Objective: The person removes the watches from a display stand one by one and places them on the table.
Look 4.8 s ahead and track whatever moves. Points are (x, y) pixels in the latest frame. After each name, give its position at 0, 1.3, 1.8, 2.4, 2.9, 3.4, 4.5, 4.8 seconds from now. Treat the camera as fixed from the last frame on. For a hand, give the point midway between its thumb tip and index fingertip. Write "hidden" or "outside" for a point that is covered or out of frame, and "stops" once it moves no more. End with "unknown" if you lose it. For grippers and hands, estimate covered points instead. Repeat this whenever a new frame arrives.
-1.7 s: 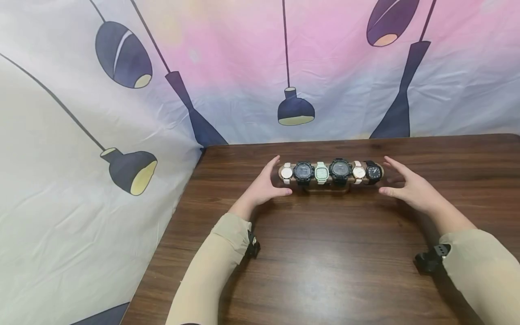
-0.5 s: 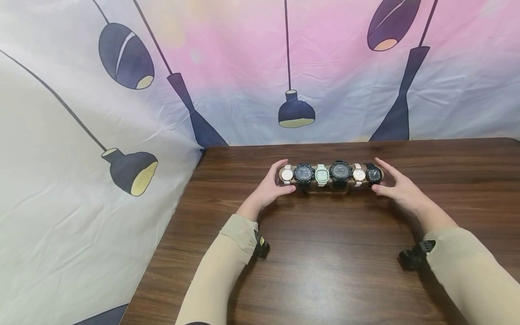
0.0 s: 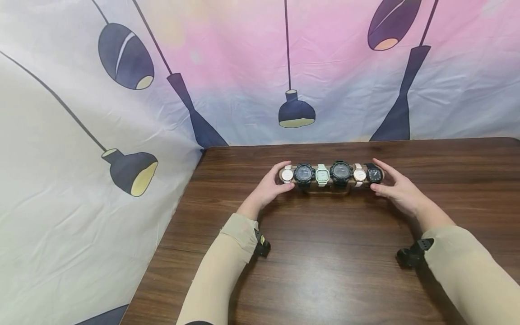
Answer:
black analog watch: (375, 174) (381, 174) (388, 178) (393, 185) (393, 190) (390, 195) (360, 202) (352, 204)
right hand: (366, 172) (370, 173) (377, 176) (382, 185) (383, 190) (378, 196) (349, 203) (341, 206)

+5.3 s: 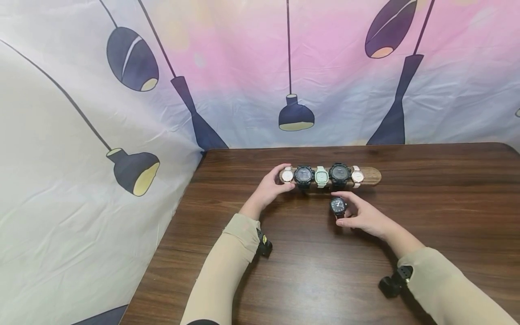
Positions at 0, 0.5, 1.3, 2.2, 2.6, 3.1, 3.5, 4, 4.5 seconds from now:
black analog watch: (338, 207) (327, 209) (314, 208) (301, 210) (297, 212) (293, 215) stops
right hand: (328, 208) (318, 210) (307, 210) (294, 213) (288, 214) (283, 215) (281, 216) (281, 216) (287, 215)

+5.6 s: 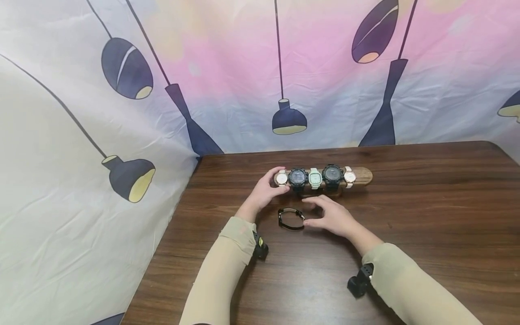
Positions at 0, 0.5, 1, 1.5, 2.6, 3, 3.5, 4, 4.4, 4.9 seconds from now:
right hand: (297, 213) (311, 210) (323, 208) (333, 207) (346, 189) (349, 179) (350, 174) (345, 172) (340, 175) (339, 177)

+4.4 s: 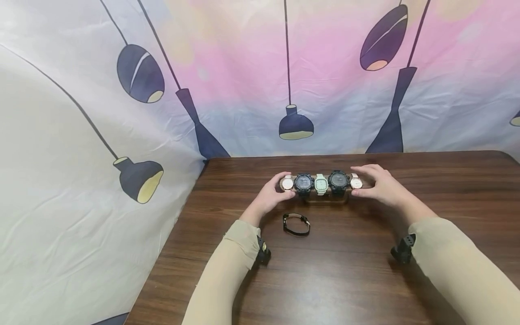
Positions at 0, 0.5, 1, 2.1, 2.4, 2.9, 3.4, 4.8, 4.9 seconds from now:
white-faced watch with pale pink strap: (356, 183) (356, 183) (358, 183) (368, 183) (368, 182) (368, 183) (369, 182) (382, 182) (384, 182)
right hand: (346, 181) (345, 183) (347, 183) (358, 181) (358, 180) (358, 180) (358, 181) (375, 183) (376, 183)

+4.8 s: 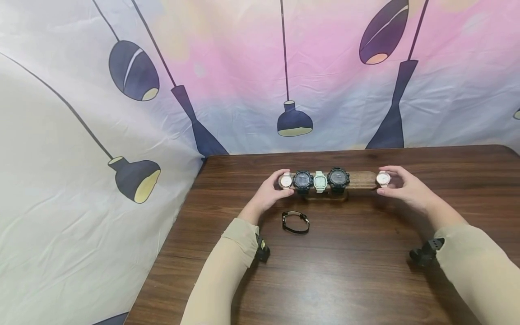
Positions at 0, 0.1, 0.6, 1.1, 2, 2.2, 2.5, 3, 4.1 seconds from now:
white-faced watch with pale pink strap: (383, 179) (384, 179) (388, 182) (388, 188) (373, 199) (366, 201) (358, 204) (348, 207) (331, 215)
right hand: (375, 180) (376, 180) (380, 185) (379, 192) (364, 203) (358, 205) (349, 208) (339, 211) (325, 217)

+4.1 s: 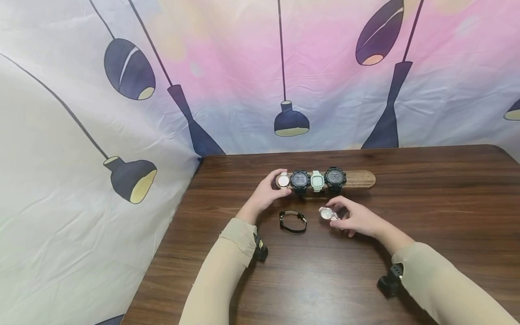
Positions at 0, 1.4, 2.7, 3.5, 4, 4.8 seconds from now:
white-faced watch with pale pink strap: (328, 214) (320, 221) stops
right hand: (322, 216) (310, 221) (321, 213) (330, 192) (335, 181) (334, 176)

